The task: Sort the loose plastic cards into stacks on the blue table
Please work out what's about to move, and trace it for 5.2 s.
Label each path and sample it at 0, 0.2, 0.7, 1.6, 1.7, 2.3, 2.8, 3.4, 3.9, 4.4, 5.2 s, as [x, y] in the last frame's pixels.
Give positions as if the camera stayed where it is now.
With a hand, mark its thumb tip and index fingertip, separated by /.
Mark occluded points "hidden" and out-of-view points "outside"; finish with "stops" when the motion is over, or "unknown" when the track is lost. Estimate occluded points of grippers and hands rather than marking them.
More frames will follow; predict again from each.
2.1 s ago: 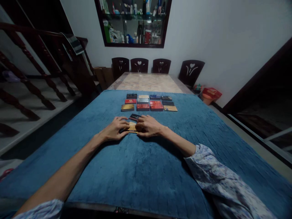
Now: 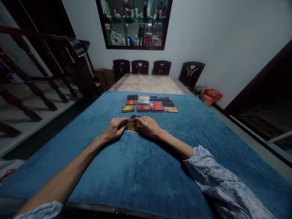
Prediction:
yellow card with black stripe: [132, 125] [132, 125] [132, 124] [132, 125] [133, 124] [137, 124] [149, 121] [161, 117] [167, 114] [171, 110] [171, 108]
left hand: [124, 126]/[128, 121] [125, 127]/[128, 120] [126, 129]/[129, 120] [127, 129]/[130, 121] [127, 129]/[130, 121] [131, 128]/[134, 121] [142, 125]/[145, 119] [155, 121]/[156, 117] [161, 117]/[164, 112] [166, 114]/[166, 111] [166, 112]/[165, 110]
right hand: [138, 126]/[133, 120] [139, 125]/[134, 119] [137, 128]/[134, 120] [138, 129]/[136, 121] [138, 129]/[137, 121] [142, 128]/[141, 121] [153, 125]/[152, 119] [165, 122]/[163, 117] [172, 119]/[170, 114] [175, 115]/[174, 110] [175, 111]/[172, 109]

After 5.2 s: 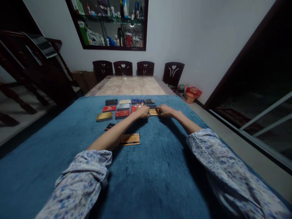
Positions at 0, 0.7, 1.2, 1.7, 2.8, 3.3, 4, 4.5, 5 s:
left hand: [148, 116]/[148, 114] [147, 116]/[148, 115] [146, 115]/[148, 113] [133, 117]/[138, 117] [110, 128]/[115, 128] [108, 131]/[116, 127] [109, 131]/[114, 129] [108, 126]/[111, 128] [107, 125]/[113, 122]
right hand: [158, 114]/[156, 112] [159, 116]/[156, 114] [158, 116]/[155, 111] [160, 111]/[160, 112] [129, 122]/[128, 123] [119, 130]/[119, 126] [118, 134]/[120, 128] [122, 125]/[120, 126] [124, 123]/[118, 119]

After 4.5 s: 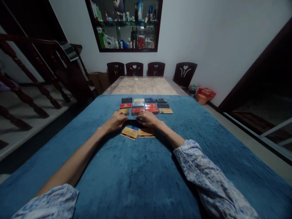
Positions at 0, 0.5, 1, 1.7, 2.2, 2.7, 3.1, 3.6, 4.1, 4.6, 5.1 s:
black card: [131, 121] [131, 119] [132, 118] [131, 119] [131, 119] [130, 118] [128, 115] [126, 109] [125, 105] [126, 102] [125, 98]
left hand: [125, 120]/[127, 122] [125, 119]/[130, 117] [126, 123]/[129, 117] [127, 124]/[130, 115] [127, 124]/[129, 116] [126, 124]/[130, 117] [126, 121]/[130, 114] [125, 116]/[128, 111] [125, 113]/[128, 108] [125, 110]/[127, 106] [125, 107]/[126, 104]
right hand: [138, 120]/[136, 121] [139, 118]/[134, 114] [139, 122]/[133, 115] [138, 123]/[134, 114] [138, 123]/[134, 115] [137, 123]/[134, 115] [136, 121]/[134, 114] [135, 116]/[133, 110] [134, 112]/[133, 108] [134, 110]/[133, 105] [134, 106]/[132, 102]

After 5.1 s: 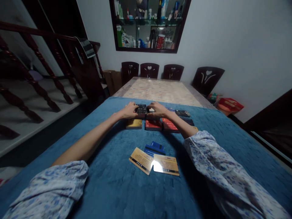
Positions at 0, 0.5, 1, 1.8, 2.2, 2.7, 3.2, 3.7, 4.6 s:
left hand: [137, 115]/[139, 110] [135, 112]/[138, 108] [136, 110]/[139, 106] [135, 109]/[138, 108] [135, 110]/[138, 109] [135, 109]/[138, 107] [135, 109]/[137, 105] [139, 106]/[138, 104] [141, 107]/[141, 106]
right hand: [147, 115]/[146, 109] [146, 112]/[145, 107] [147, 110]/[146, 106] [145, 109]/[144, 105] [146, 110]/[145, 108] [145, 111]/[144, 104] [145, 109]/[144, 105] [144, 107]/[144, 104] [142, 108]/[142, 107]

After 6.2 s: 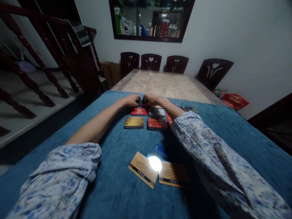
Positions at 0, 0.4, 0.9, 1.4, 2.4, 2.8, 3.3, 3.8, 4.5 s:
yellow card with black stripe: [143, 170] [143, 170] [143, 170] [143, 170] [143, 170] [143, 170] [143, 170] [138, 168] [135, 166]
left hand: [136, 105]/[140, 101] [134, 106]/[139, 104] [135, 106]/[139, 101] [135, 104]/[138, 101] [137, 122]/[139, 125] [134, 136]/[138, 139] [131, 155]/[137, 153] [135, 169]/[140, 159] [127, 164]/[131, 161]

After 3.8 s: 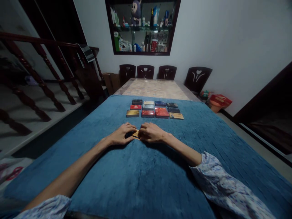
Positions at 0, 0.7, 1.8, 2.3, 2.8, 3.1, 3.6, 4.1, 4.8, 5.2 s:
yellow card with black stripe: [136, 134] [134, 133] [134, 128] [134, 127] [136, 128] [141, 126] [156, 124] [166, 121] [176, 115] [178, 113]
left hand: [134, 138]/[138, 134] [130, 135]/[131, 135] [127, 129]/[132, 123] [128, 131]/[133, 121] [131, 132]/[135, 122] [135, 130]/[139, 121] [149, 129]/[152, 120] [160, 125]/[162, 119] [171, 119]/[171, 115] [172, 117]/[171, 114]
right hand: [140, 139]/[139, 136] [140, 136]/[138, 135] [142, 131]/[137, 124] [140, 130]/[137, 123] [142, 131]/[140, 123] [147, 130]/[145, 121] [161, 128]/[159, 121] [172, 126]/[168, 119] [181, 120]/[179, 114] [182, 118]/[179, 114]

